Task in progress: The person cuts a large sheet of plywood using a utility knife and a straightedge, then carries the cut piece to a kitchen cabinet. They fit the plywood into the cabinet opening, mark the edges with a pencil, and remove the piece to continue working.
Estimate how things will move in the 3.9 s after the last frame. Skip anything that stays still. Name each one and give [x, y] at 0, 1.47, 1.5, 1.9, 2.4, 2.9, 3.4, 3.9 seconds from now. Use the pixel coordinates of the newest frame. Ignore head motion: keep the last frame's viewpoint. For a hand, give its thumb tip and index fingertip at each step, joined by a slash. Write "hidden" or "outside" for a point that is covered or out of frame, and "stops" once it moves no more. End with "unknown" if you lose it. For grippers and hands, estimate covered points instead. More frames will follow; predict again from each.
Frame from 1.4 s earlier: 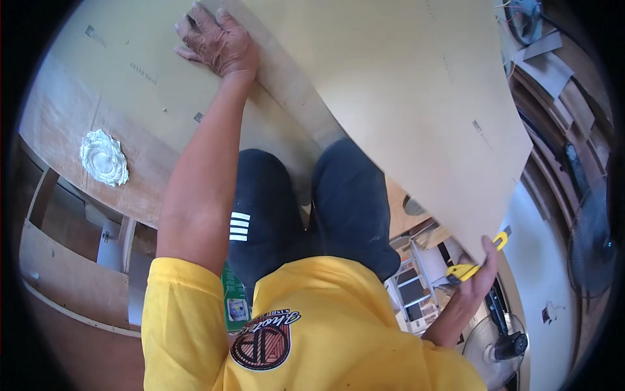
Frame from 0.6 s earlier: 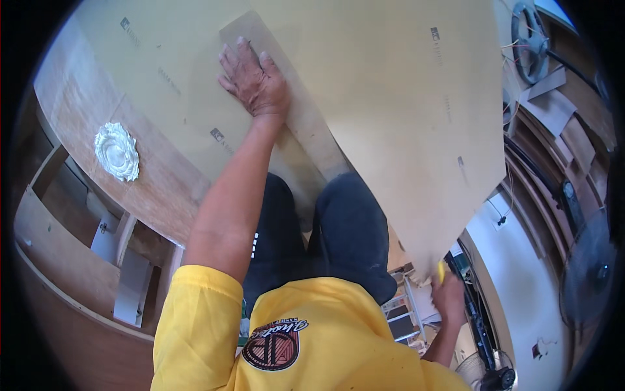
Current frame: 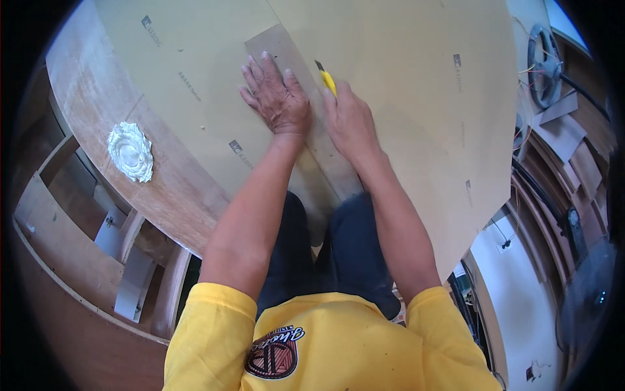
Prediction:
yellow utility knife: [328, 80] [348, 147] [350, 152] [354, 161] [356, 160] [296, 40] [318, 83] [333, 85]
right hand: [327, 94]/[336, 90] [352, 158]/[359, 159] [353, 161]/[361, 162] [362, 173]/[367, 175] [361, 169]/[372, 175] [299, 57]/[311, 56] [322, 99]/[330, 95] [333, 99]/[343, 102]

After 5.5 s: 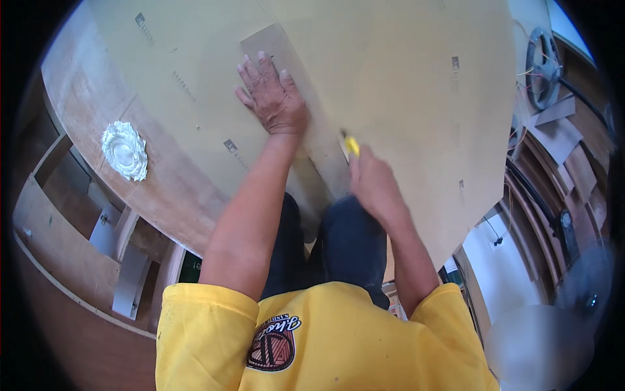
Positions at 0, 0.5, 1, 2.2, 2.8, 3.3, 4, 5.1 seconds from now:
yellow utility knife: [352, 145] [292, 38] [315, 83] [301, 45] [294, 44] [340, 135] [344, 125] [311, 73]
right hand: [354, 157]/[361, 162] [298, 56]/[308, 57] [320, 100]/[328, 99] [304, 59]/[315, 63] [298, 62]/[311, 61] [342, 149]/[351, 150] [347, 138]/[358, 140] [312, 87]/[323, 87]

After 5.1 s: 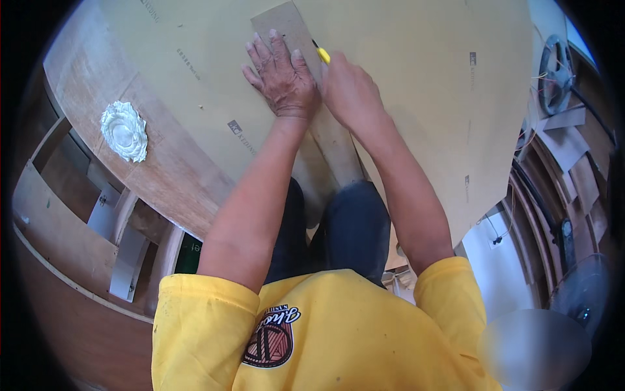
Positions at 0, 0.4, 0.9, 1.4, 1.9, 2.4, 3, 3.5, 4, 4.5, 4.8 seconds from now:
yellow utility knife: [323, 55] [355, 138] [365, 92] [309, 22] [342, 103] [380, 153] [397, 187] [340, 143] [339, 149] [342, 165] [340, 160]
wooden straightedge strip: [322, 108] [321, 103] [319, 98] [324, 103] [322, 100] [323, 101] [324, 102] [312, 91] [306, 89] [303, 84] [297, 71]
right hand: [324, 69]/[336, 70] [356, 151]/[365, 154] [361, 108]/[371, 111] [312, 36]/[324, 40] [345, 118]/[353, 118] [371, 175]/[387, 168] [397, 210]/[405, 196] [323, 156]/[350, 133] [323, 155]/[348, 142] [327, 170]/[351, 152] [322, 160]/[350, 145]

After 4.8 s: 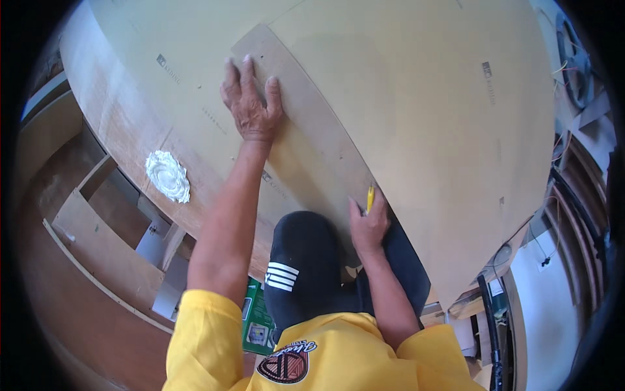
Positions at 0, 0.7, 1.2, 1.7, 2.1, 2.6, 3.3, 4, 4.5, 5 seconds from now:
yellow utility knife: [370, 198] [375, 201] [375, 202] [371, 199] [373, 201] [382, 211] [288, 37] [288, 37] [290, 41] [335, 104]
wooden straightedge strip: [314, 117] [312, 114] [312, 114] [314, 117] [320, 117] [318, 115] [324, 124] stops
left hand: [279, 76]/[250, 55] [277, 76]/[245, 54] [278, 77]/[246, 54] [275, 75]/[248, 55] [280, 74]/[253, 60] [287, 81]/[260, 68] [292, 79]/[267, 62] unknown
right hand: [354, 199]/[378, 183] [353, 202]/[379, 188] [352, 203]/[379, 189] [355, 201]/[378, 185] [354, 201]/[378, 186] [372, 218]/[375, 208] [290, 52]/[305, 51] [291, 55]/[306, 50] [299, 58]/[312, 54] [339, 118]/[351, 117]

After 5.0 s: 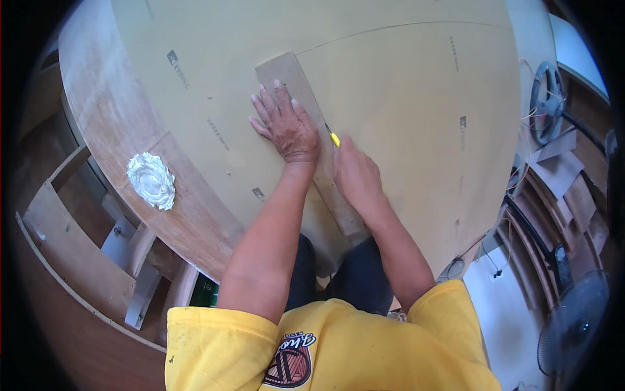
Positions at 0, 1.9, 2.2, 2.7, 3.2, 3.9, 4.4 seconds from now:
yellow utility knife: [334, 138] [329, 95] [307, 68] [306, 68] [304, 68] [324, 81] [306, 69]
right hand: [337, 151]/[346, 151] [329, 114]/[338, 116] [310, 82]/[321, 85] [309, 84]/[320, 85] [309, 88]/[318, 85] [322, 91]/[333, 96] [308, 81]/[320, 86]

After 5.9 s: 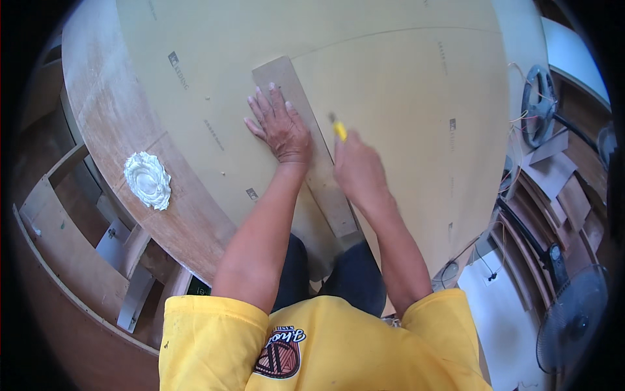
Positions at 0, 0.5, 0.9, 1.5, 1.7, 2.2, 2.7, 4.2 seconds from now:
yellow utility knife: [339, 128] [301, 73] [298, 67] [416, 285] [406, 313] hidden hidden hidden
wooden straightedge strip: [315, 154] [318, 158] [320, 161] [315, 181] [285, 203] [268, 254] stops
cut plywood piece: [410, 145] [410, 145] [410, 145] [400, 150] [411, 172] hidden hidden hidden
right hand: [339, 144]/[347, 148] [301, 83]/[313, 88] [304, 86]/[311, 89] [412, 282]/[407, 279] [423, 292]/[423, 282] unknown

